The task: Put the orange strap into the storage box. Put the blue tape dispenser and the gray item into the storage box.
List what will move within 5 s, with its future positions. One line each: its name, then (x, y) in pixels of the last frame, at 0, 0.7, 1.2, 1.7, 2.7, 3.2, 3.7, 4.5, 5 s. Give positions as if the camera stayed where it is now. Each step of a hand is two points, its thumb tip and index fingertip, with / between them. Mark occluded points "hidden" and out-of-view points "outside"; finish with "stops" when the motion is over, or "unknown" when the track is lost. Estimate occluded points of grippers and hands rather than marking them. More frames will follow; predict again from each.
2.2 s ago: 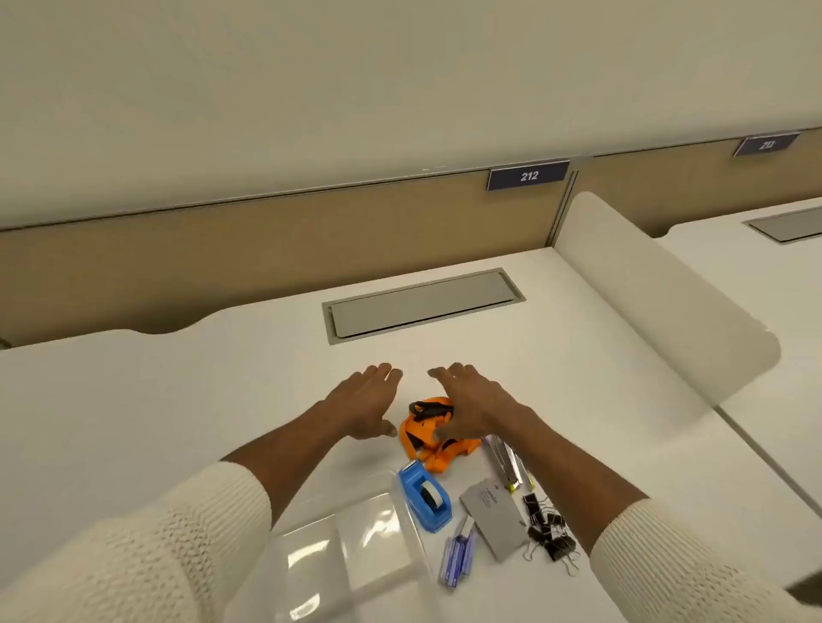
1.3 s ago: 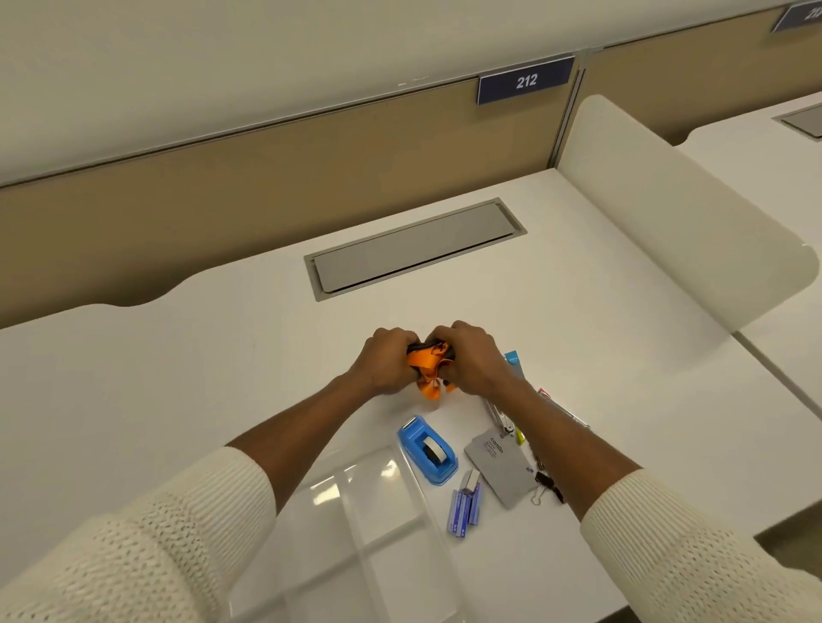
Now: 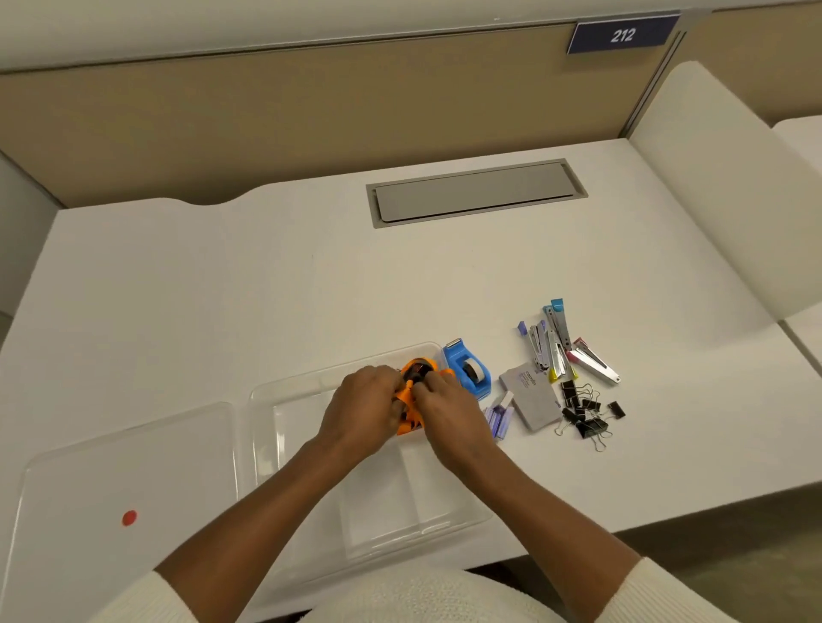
blue tape dispenser: (467, 369) (467, 369) (467, 369) (467, 369) (467, 369) (467, 369) (481, 385) (486, 363) (411, 347)
flat gray rectangular item: (530, 397) (530, 397) (530, 397) (530, 397) (530, 397) (530, 397) (527, 387) (538, 378) (479, 395)
left hand: (396, 397)/(399, 397) (412, 410)/(416, 377) (409, 400)/(414, 393) (408, 406)/(414, 405) (417, 400)/(419, 381) (466, 376)/(473, 357) (469, 379)/(479, 361) (470, 366)/(482, 345) (425, 360)/(401, 338)
right hand: (427, 422)/(423, 411) (462, 390)/(461, 348) (454, 377)/(453, 342) (424, 385)/(411, 380) (441, 422)/(426, 408) (543, 401)/(554, 384) (518, 404)/(552, 385) (533, 391)/(554, 383) (476, 404)/(496, 391)

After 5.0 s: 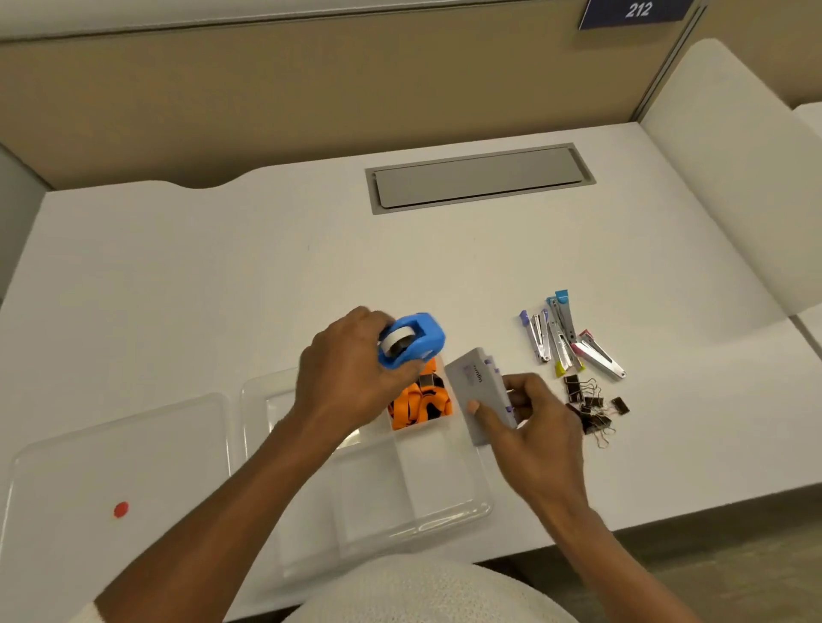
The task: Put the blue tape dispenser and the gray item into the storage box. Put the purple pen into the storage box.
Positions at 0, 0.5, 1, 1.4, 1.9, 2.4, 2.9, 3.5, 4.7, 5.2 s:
blue tape dispenser: (410, 340) (362, 387) (367, 397) (372, 387) (355, 401) stops
flat gray rectangular item: (480, 392) (439, 451) (424, 456) (423, 465) (435, 468) (447, 471) stops
bunch of short purple pens: (497, 414) (497, 414) (497, 414) (497, 414) (497, 414) (529, 405) (489, 391) (355, 468) (368, 471) (369, 466)
left hand: (425, 354)/(399, 330) (382, 382)/(341, 395) (376, 384)/(340, 374) (375, 392)/(348, 383) (495, 427)/(474, 404) (497, 425)/(485, 420) (464, 393)/(436, 392) (369, 478)/(338, 452) (367, 488)/(350, 446) (373, 502)/(350, 458)
right hand: (477, 400)/(498, 387) (436, 464)/(456, 427) (421, 472)/(440, 424) (428, 517)/(444, 476) (500, 438)/(494, 373) (512, 420)/(514, 395) (474, 405)/(480, 378) (382, 517)/(360, 468) (387, 498)/(381, 461) (384, 515)/(382, 468)

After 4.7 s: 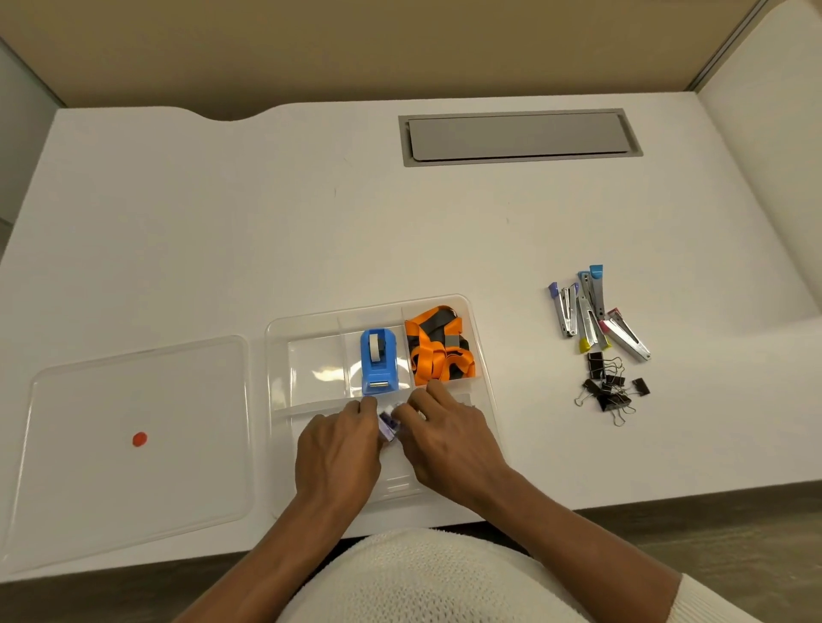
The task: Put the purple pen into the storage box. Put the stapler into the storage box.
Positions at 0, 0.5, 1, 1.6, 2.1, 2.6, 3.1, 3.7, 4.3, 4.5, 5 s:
purple and yellow staplers: (573, 315) (573, 315) (573, 315) (573, 315) (588, 322) (582, 338) (578, 335) (543, 277) (308, 421) (292, 448) hidden
blue and pink staplers: (611, 316) (611, 316) (611, 316) (611, 316) (606, 297) (660, 285) (632, 313) (627, 282) (396, 373) (339, 429) (346, 452)
left hand: (385, 442)/(370, 401) (390, 455)/(369, 412) (395, 441)/(372, 392) (570, 344)/(531, 336) (623, 319)/(560, 281) (626, 328)/(566, 279) (618, 325)/(578, 276) (568, 292)/(535, 251) (340, 431)/(304, 368) (311, 466)/(275, 397) (328, 471)/(300, 401)
right hand: (404, 453)/(401, 417) (399, 469)/(400, 424) (398, 470)/(394, 430) (610, 308)/(618, 307) (579, 286)/(596, 272) (658, 279)/(655, 274) (608, 338)/(621, 303) (610, 276)/(608, 266) (383, 369)/(381, 349) (318, 418)/(330, 387) (330, 446)/(349, 408)

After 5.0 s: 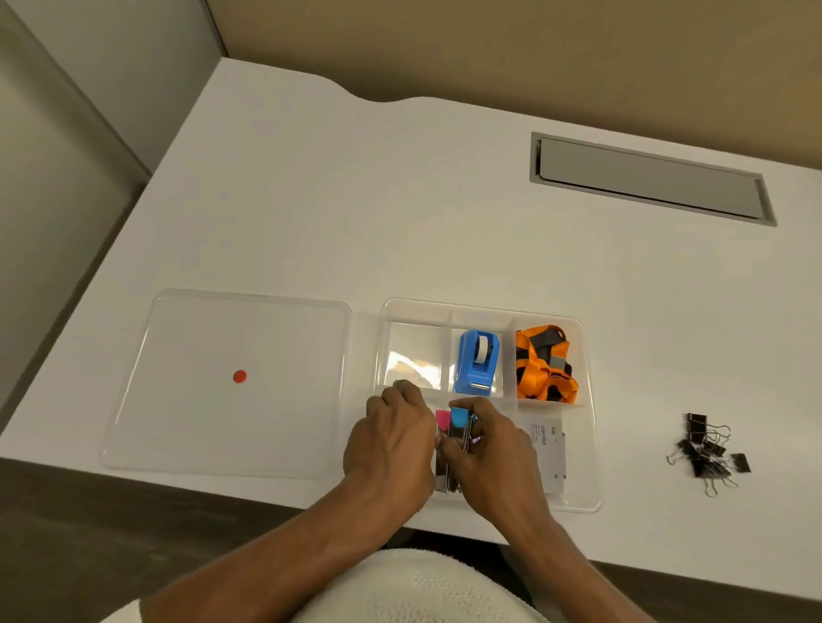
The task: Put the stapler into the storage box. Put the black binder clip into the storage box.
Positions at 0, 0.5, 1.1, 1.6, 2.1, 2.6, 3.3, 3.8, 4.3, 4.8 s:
blue and pink staplers: (451, 443) (450, 435) (414, 428) (413, 417) (410, 421) hidden hidden hidden (423, 427) (423, 427)
left hand: (419, 457)/(405, 381) (433, 439)/(398, 368) (382, 394)/(367, 387) (382, 388)/(367, 382) (379, 393)/(368, 388) (550, 389)/(527, 350) (678, 474)/(737, 412) (701, 455)/(708, 434) (694, 455)/(703, 439) (708, 460)/(712, 442)
right hand: (434, 433)/(454, 401) (429, 427)/(453, 396) (396, 420)/(420, 390) (401, 466)/(427, 428) (404, 476)/(423, 431) (582, 414)/(587, 398) (704, 496)/(752, 439) (708, 466)/(724, 447) (702, 459)/(712, 440) (695, 459)/(712, 447)

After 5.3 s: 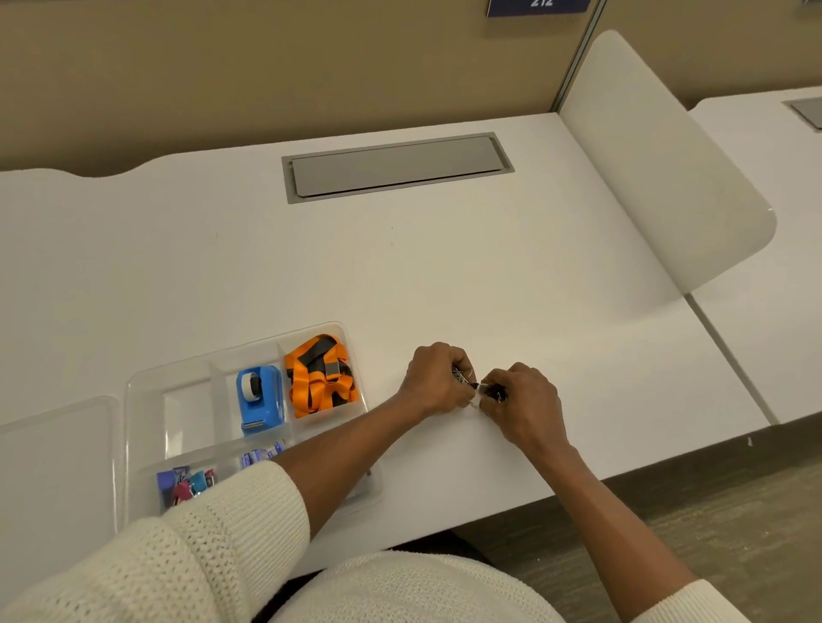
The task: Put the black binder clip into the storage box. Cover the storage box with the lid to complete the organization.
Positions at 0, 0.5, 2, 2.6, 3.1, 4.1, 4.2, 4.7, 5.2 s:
bunch of black binder clips: (478, 385) (442, 365) (203, 410) (192, 431) (192, 427) (204, 415) stops
clear lid with red dot: (39, 501) (39, 501) (39, 501) (39, 501) (39, 501) (39, 501) (43, 512) outside (209, 417)
left hand: (464, 398)/(471, 387) (414, 371)/(416, 357) (162, 435)/(155, 390) (130, 444)/(109, 434) (130, 446)/(116, 444) outside outside outside (27, 438)/outside
right hand: (485, 399)/(484, 394) (462, 386)/(456, 381) (187, 403)/(188, 389) (203, 426)/(179, 419) (190, 420)/(169, 408) (12, 586)/(53, 486) (4, 587)/(50, 487) outside (144, 447)/(208, 373)

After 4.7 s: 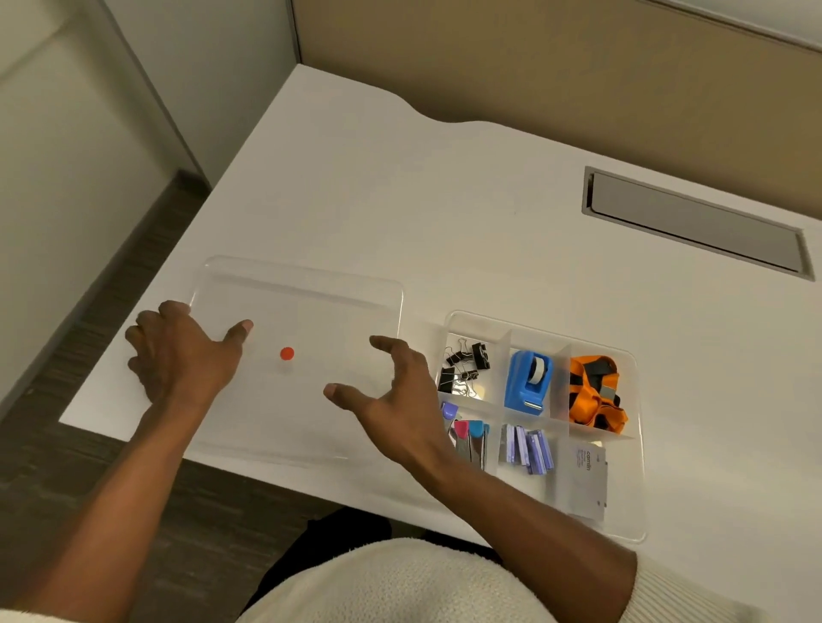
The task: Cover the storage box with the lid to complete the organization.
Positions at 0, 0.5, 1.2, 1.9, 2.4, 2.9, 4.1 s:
clear lid with red dot: (288, 353) (492, 373) (535, 414) stops
left hand: (251, 328)/(184, 320) (422, 336)/(377, 319) (458, 386)/(444, 369) (472, 387)/(443, 356) (521, 432)/(480, 344) (531, 406)/(491, 322) (539, 419)/(498, 319)
right hand: (332, 385)/(377, 335) (557, 404)/(594, 362) (591, 462)/(623, 421) (584, 464)/(631, 419) (578, 462)/(629, 413) (583, 417)/(632, 368) (574, 417)/(614, 364)

